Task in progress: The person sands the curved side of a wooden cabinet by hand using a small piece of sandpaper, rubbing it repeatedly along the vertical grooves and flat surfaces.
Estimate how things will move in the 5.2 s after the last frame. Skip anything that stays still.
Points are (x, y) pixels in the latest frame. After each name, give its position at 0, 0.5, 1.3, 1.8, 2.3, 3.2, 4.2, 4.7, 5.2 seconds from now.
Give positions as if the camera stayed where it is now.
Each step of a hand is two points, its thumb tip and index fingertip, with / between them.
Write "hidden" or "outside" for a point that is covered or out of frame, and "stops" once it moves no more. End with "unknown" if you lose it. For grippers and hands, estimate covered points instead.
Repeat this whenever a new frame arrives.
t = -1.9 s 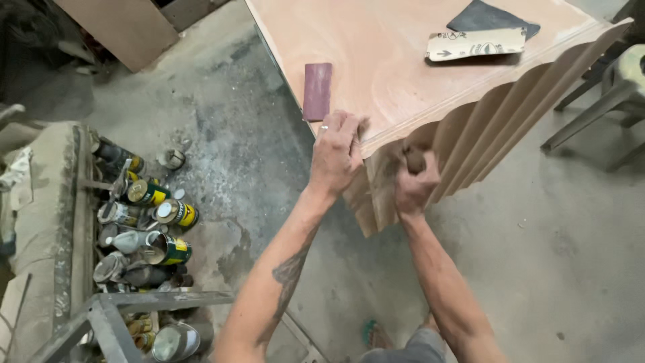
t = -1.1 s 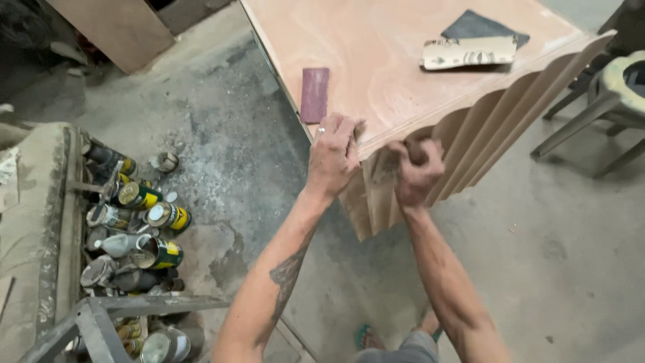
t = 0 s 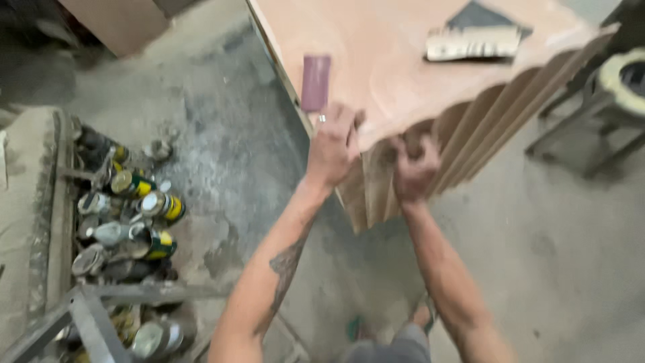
small folded maroon sandpaper with printed tan backing: (412, 147) (408, 162) (432, 205) (461, 177) (421, 149) (417, 135) (413, 136) (407, 144) (409, 152)
left hand: (352, 124)/(361, 119) (350, 124)/(363, 112) (402, 176)/(407, 166) (446, 183)/(445, 189) (381, 105)/(373, 81) (386, 109)/(369, 83) (387, 107)/(371, 86) (386, 111)/(374, 89) (388, 107)/(370, 99)
right hand: (394, 140)/(410, 152) (400, 153)/(404, 168) (439, 196)/(435, 198) (438, 212)/(447, 178) (410, 178)/(409, 154) (399, 164)/(409, 144) (398, 167)/(407, 146) (392, 168)/(404, 147) (398, 177)/(406, 153)

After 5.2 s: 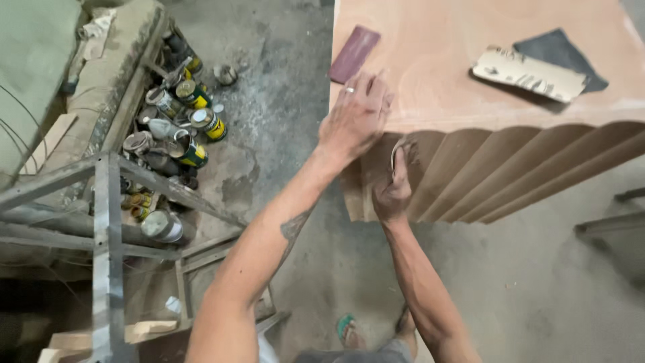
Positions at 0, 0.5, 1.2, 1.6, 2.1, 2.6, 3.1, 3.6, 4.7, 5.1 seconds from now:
small folded maroon sandpaper with printed tan backing: (405, 153) (401, 148) (401, 149) (407, 134) (392, 170) (397, 168) (384, 196) (383, 212) (390, 198) (390, 160)
left hand: (396, 97)/(386, 84) (394, 101)/(385, 82) (399, 103)/(386, 96) (394, 100)/(386, 95) (398, 96)/(391, 96) (397, 99)/(391, 92) (399, 98)/(394, 93) (395, 98)/(390, 96) (402, 214)/(394, 193) (422, 165)/(401, 149)
right hand: (386, 172)/(402, 152) (384, 170)/(400, 149) (384, 167)/(397, 149) (389, 157)/(400, 139) (377, 181)/(389, 167) (375, 177)/(394, 165) (385, 202)/(388, 186) (384, 216)/(393, 196) (490, 200)/(460, 187) (525, 64)/(507, 67)

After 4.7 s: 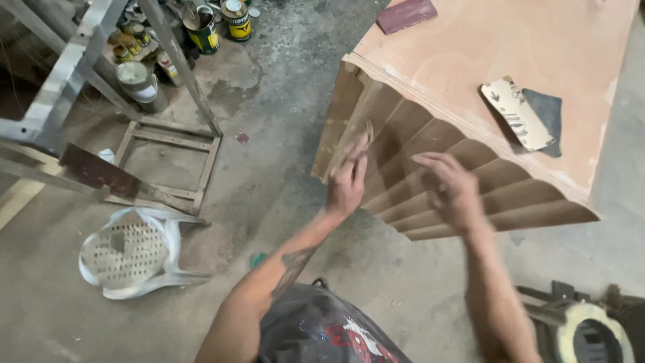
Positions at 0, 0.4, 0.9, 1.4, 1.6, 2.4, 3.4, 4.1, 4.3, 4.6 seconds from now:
small folded maroon sandpaper with printed tan backing: (362, 137) (380, 113) (384, 121) (394, 112) (391, 124) (393, 116) (382, 131) (379, 139) (382, 122) (388, 123)
left hand: (363, 155)/(367, 135) (400, 132)/(393, 109) (398, 133)/(391, 114) (406, 125)/(402, 103) (399, 135)/(396, 119) (404, 123)/(403, 104) (392, 137)/(389, 115) (386, 152)/(386, 134) (401, 125)/(393, 107) (399, 133)/(398, 109)
right hand: (429, 188)/(416, 161) (517, 91)/(504, 86) (492, 50)/(488, 38) (500, 53)/(488, 42) (500, 50)/(490, 41) (496, 50)/(487, 40) stops

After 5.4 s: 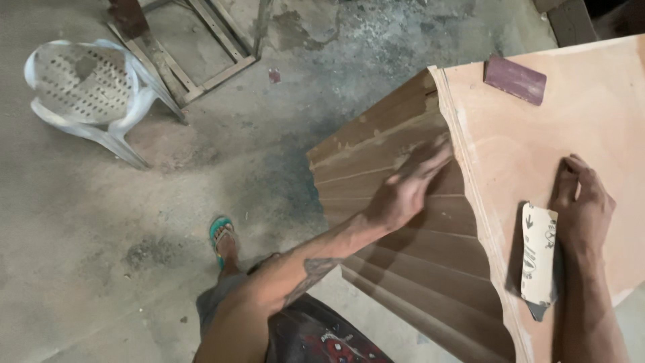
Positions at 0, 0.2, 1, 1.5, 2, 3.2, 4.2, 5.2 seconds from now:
small folded maroon sandpaper with printed tan backing: (424, 153) (432, 153) (426, 157) (421, 164) (434, 156) (288, 173) (357, 186) (378, 182)
left hand: (422, 181)/(435, 158) (441, 171)/(455, 147) (422, 173)/(437, 157) (424, 176)/(434, 159) (434, 174)/(448, 154) (296, 161)/(305, 163) unknown
right hand: (571, 175)/(568, 162) (573, 177)/(570, 161) (571, 176)/(568, 161) (572, 171)/(572, 159) (575, 175)/(582, 158) (281, 191)/(323, 169) (348, 193)/(371, 196) (389, 155)/(386, 200)

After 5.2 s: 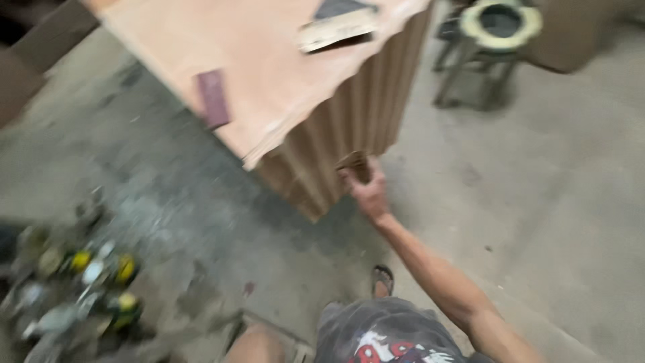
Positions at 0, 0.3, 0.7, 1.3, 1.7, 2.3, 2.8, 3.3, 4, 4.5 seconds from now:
small folded maroon sandpaper with printed tan backing: (355, 166) (341, 172) (319, 143) (319, 131) (314, 139) (312, 138) (317, 130) (319, 139) stops
right hand: (335, 169)/(360, 153) (329, 168)/(336, 170) (318, 141)/(322, 152) (307, 127)/(314, 137) (303, 128)/(303, 136) (296, 123)/(297, 126) (308, 129)/(316, 143) (314, 135)/(320, 147) (310, 133)/(313, 141) (310, 129)/(310, 135)

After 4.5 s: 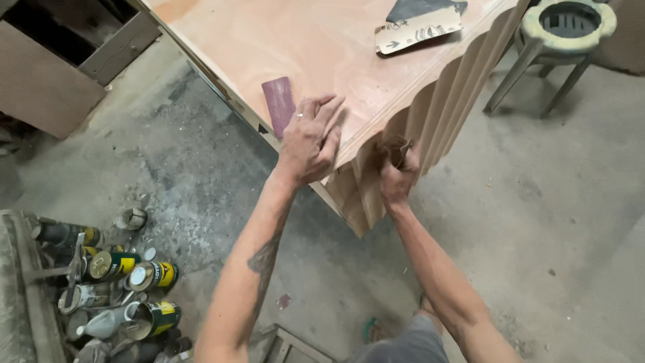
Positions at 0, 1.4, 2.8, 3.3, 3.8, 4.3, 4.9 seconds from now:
small folded maroon sandpaper with printed tan backing: (395, 151) (397, 135) (389, 161) (394, 130) (394, 165) (409, 239) (508, 249)
left hand: (337, 131)/(344, 97) (335, 131)/(341, 98) (334, 132)/(340, 97) (333, 132)/(340, 99) (334, 132)/(340, 100) (339, 133)/(341, 96) (404, 153)/(375, 113)
right hand: (389, 143)/(390, 149) (388, 131)/(390, 150) (384, 151)/(385, 165) (382, 130)/(382, 146) (383, 152)/(383, 161) (408, 242)/(409, 245) (498, 239)/(499, 243)

